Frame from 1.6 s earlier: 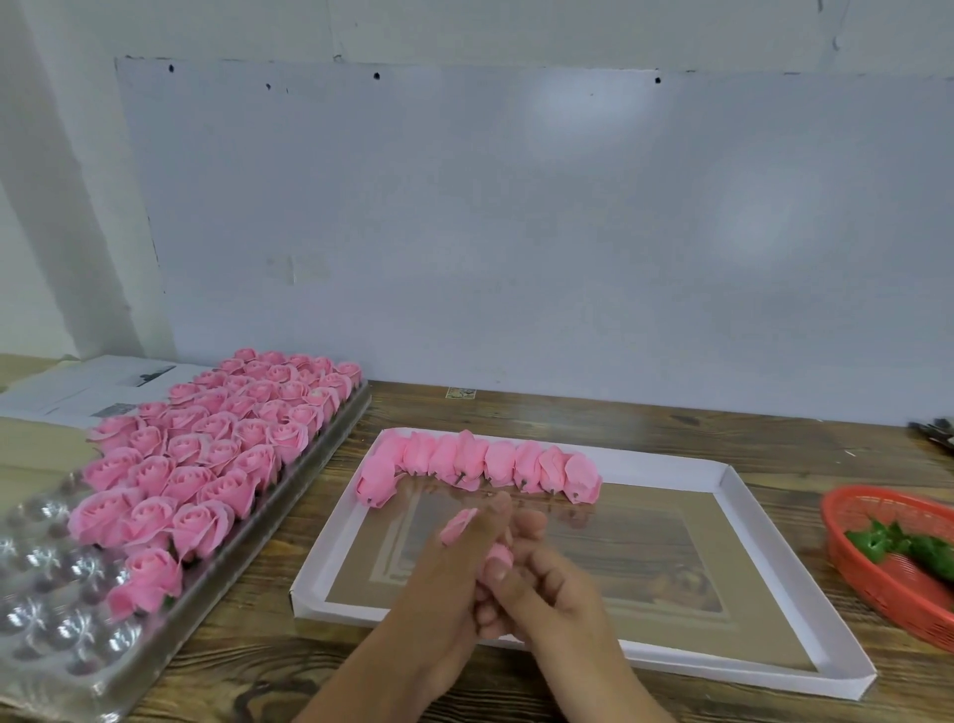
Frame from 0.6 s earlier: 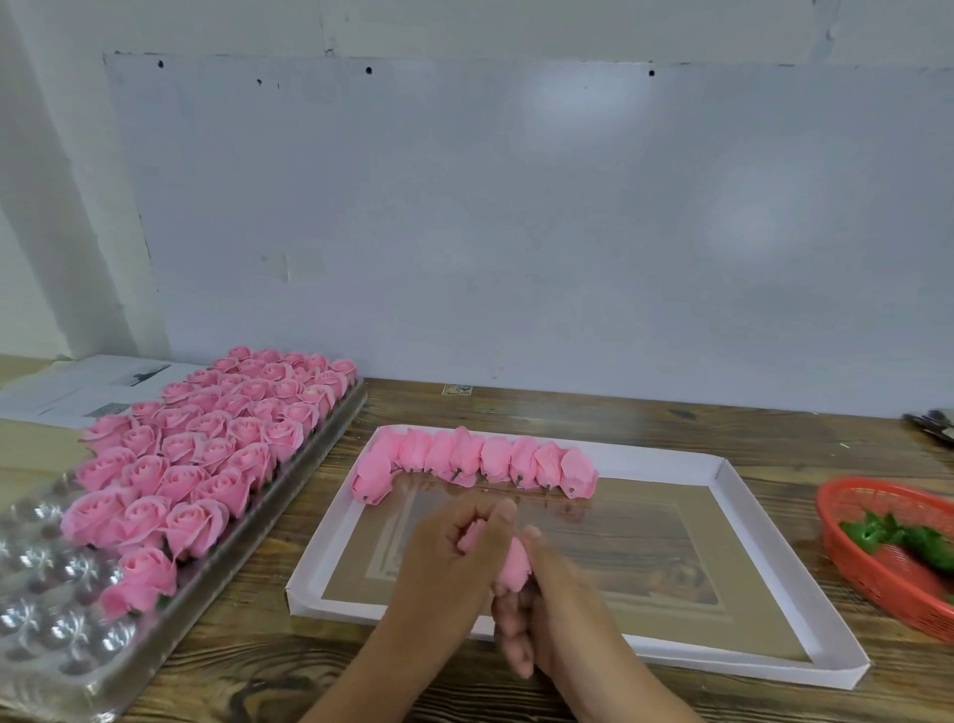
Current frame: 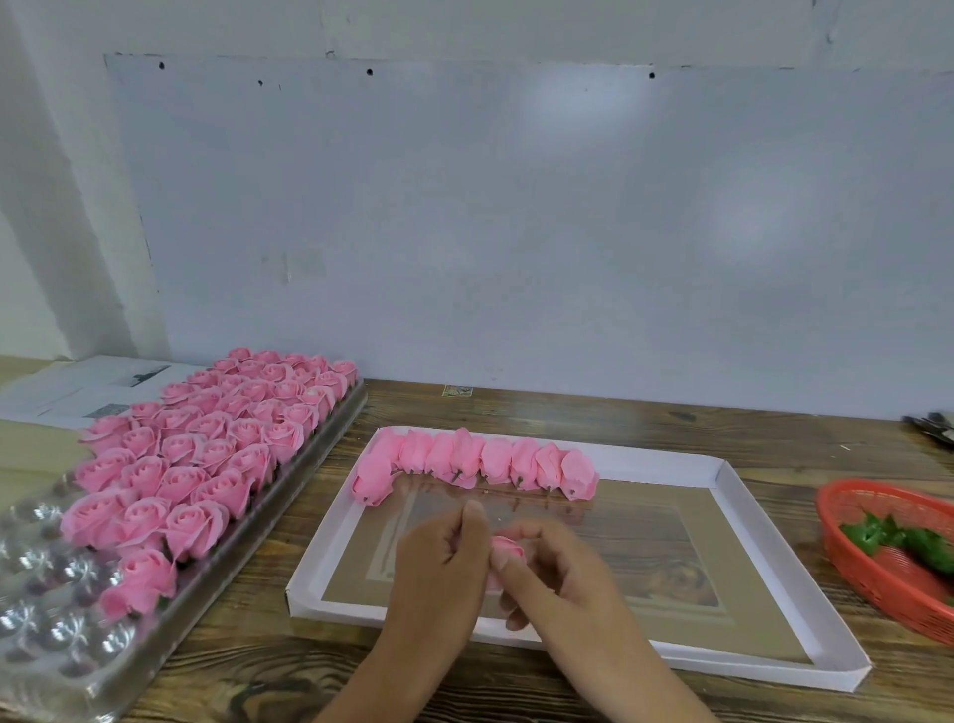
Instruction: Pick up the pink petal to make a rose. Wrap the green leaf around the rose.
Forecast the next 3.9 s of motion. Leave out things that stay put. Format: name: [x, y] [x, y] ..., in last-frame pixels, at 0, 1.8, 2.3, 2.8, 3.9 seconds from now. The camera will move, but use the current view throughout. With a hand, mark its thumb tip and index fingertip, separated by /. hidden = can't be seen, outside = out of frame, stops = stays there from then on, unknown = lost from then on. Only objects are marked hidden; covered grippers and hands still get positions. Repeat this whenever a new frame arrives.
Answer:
left hand: [474, 498]/[485, 570] [460, 502]/[458, 557] stops
right hand: [494, 552]/[487, 546] [827, 533]/[833, 530] [896, 528]/[902, 554] [783, 442]/[782, 466] unknown

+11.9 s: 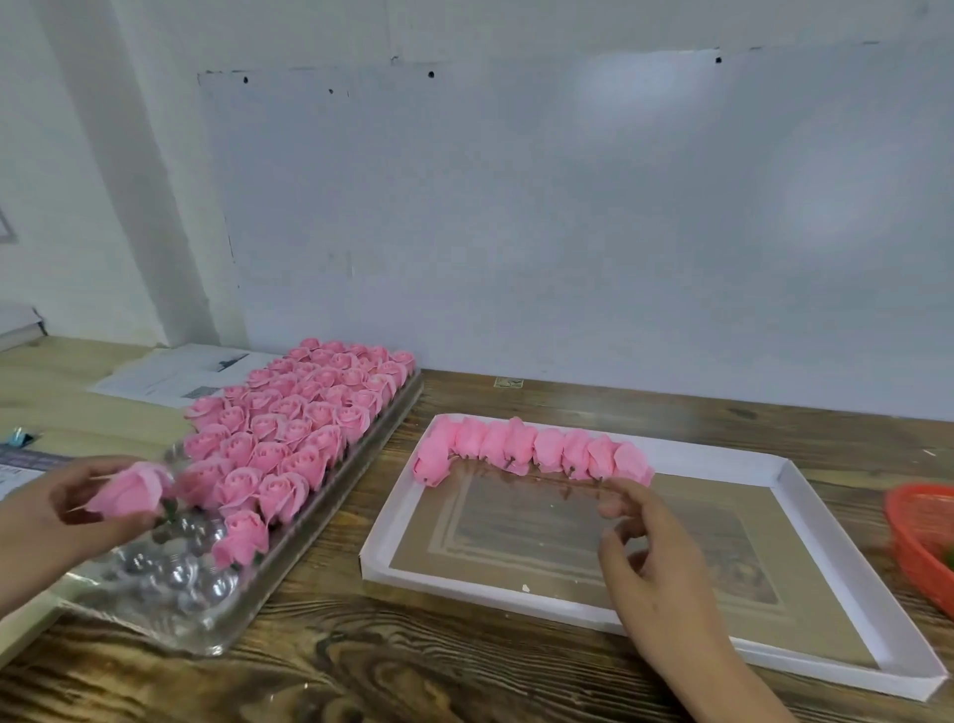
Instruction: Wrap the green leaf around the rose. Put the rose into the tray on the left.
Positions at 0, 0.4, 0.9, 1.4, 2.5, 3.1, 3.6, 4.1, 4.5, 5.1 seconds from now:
pink rose: [131, 492] [175, 504] [160, 501] [181, 508] stops
left hand: [149, 556]/[149, 501] [175, 543]/[174, 494] [170, 542]/[167, 493] [172, 537]/[178, 476] [155, 555]/[183, 461] [169, 536]/[213, 460] [164, 544]/[191, 457] [177, 528]/[180, 453] [483, 482]/[486, 476] [547, 464]/[552, 450]

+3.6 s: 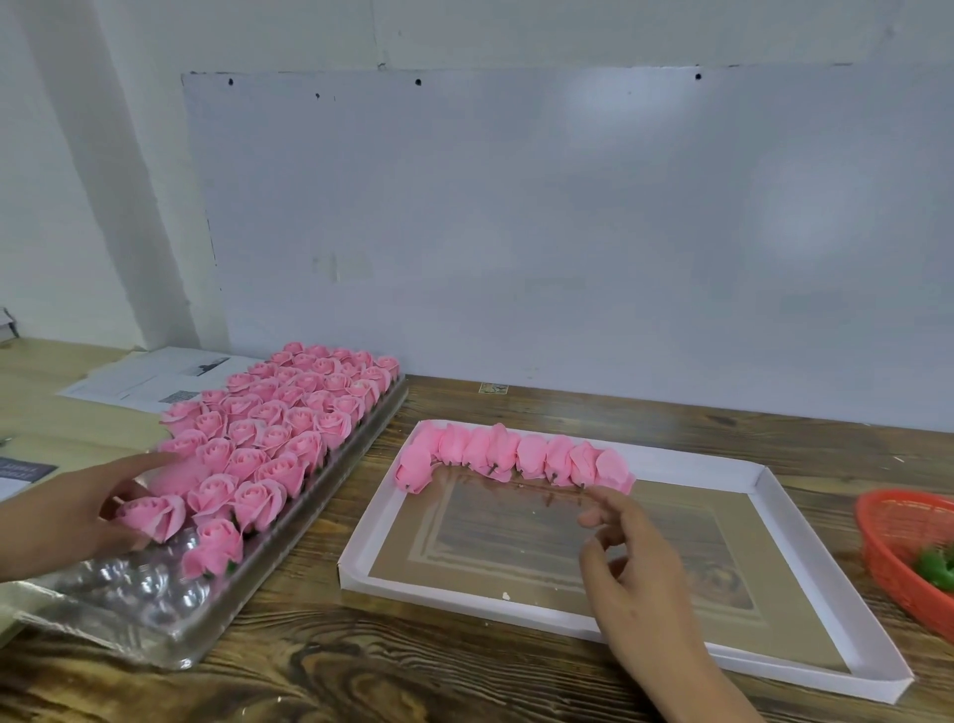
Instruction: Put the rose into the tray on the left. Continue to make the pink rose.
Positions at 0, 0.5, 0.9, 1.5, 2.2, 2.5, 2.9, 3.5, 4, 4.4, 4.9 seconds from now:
pink rose: [583, 462] [583, 462] [583, 462] [583, 462] [583, 462] [582, 456] [582, 453] [590, 452] [579, 492] [583, 519] [578, 506]
left hand: [136, 554]/[166, 463] [149, 537]/[155, 460] [464, 488]/[468, 483] [529, 471]/[535, 457] [550, 527]/[556, 512] [548, 527]/[557, 512] [550, 531]/[559, 511] [571, 494]/[568, 481] [597, 528]/[586, 488] [610, 548]/[601, 488] [585, 518]/[579, 498]
right hand: [584, 543]/[578, 498] [584, 540]/[573, 497] [582, 541]/[572, 500] [580, 541]/[569, 497] [573, 474]/[577, 466] [582, 476]/[584, 462] [582, 468]/[579, 455] [597, 476]/[583, 466] [581, 538]/[557, 481] [581, 554]/[548, 532] [585, 523]/[577, 497]

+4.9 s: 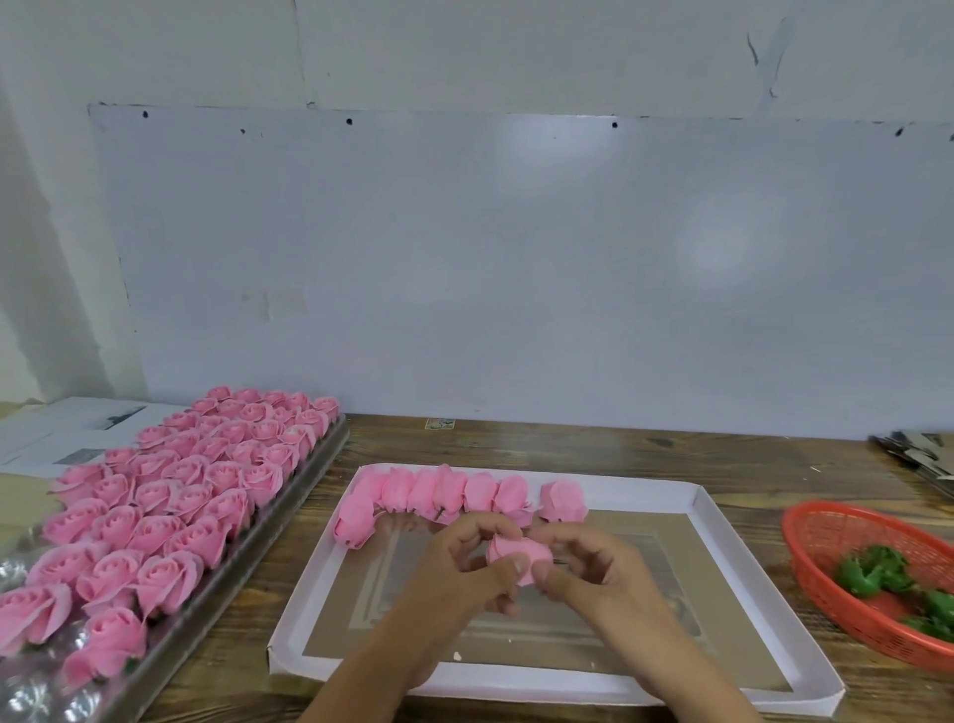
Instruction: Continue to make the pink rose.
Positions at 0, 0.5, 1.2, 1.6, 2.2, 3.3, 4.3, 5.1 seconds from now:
pink rose: [519, 559] [519, 568] [523, 562] [516, 549] [488, 569] [503, 572] [496, 573] [485, 566]
left hand: [530, 565]/[523, 543] [531, 562]/[521, 556] [528, 565]/[519, 555] [539, 566]/[522, 514] [521, 519]/[546, 551] [504, 521]/[506, 564] [465, 522]/[462, 572] [456, 518]/[457, 572]
right hand: [531, 568]/[521, 542] [521, 565]/[516, 540] [530, 567]/[521, 549] [514, 576]/[512, 544] [483, 559]/[465, 586] [517, 539]/[504, 623] [590, 516]/[569, 538] [818, 557]/[824, 560]

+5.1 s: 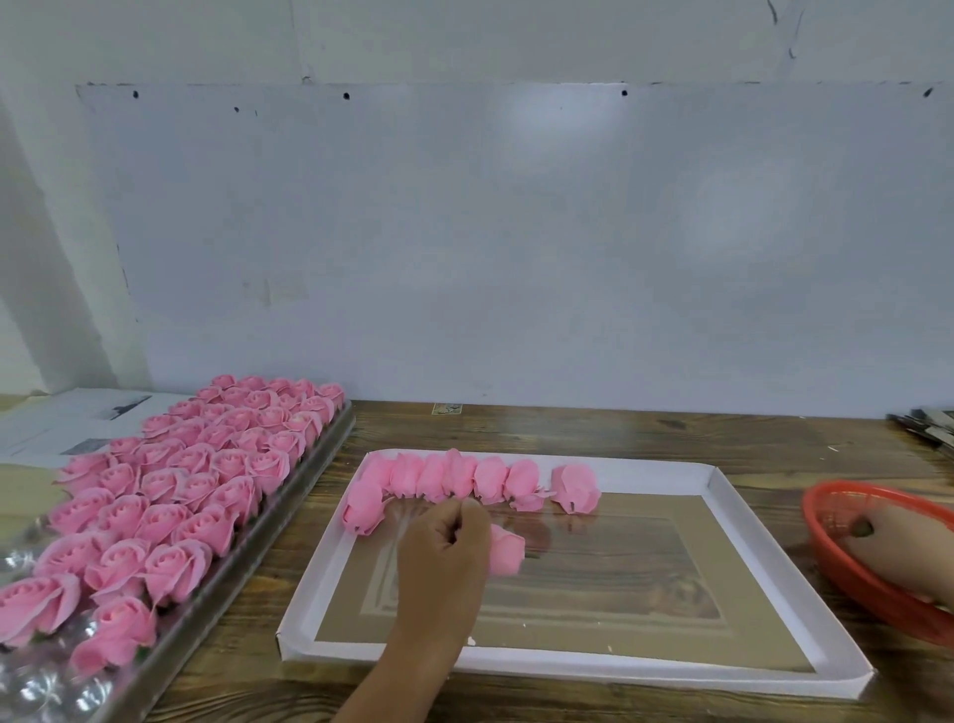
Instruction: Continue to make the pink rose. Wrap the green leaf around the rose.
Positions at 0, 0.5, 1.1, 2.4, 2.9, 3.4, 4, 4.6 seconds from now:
pink rose: [501, 552] [502, 551] [499, 548] [499, 547] [500, 545] [500, 546] [477, 530] [488, 547]
green leaf calyx: hidden hidden hidden hidden hidden hidden [548, 494] [508, 543]
left hand: [468, 502]/[470, 557] [468, 501]/[477, 559] [464, 501]/[467, 553] [465, 501]/[471, 552] [465, 501]/[464, 551] [467, 501]/[468, 553] [457, 502]/[472, 533] [478, 512]/[497, 531]
right hand: [838, 538]/[844, 540] [848, 561]/[845, 555] [859, 540]/[879, 550] [851, 522]/[851, 528] [884, 569]/[915, 572] [884, 476]/[893, 515] [547, 505]/[540, 470] [522, 554]/[503, 510]

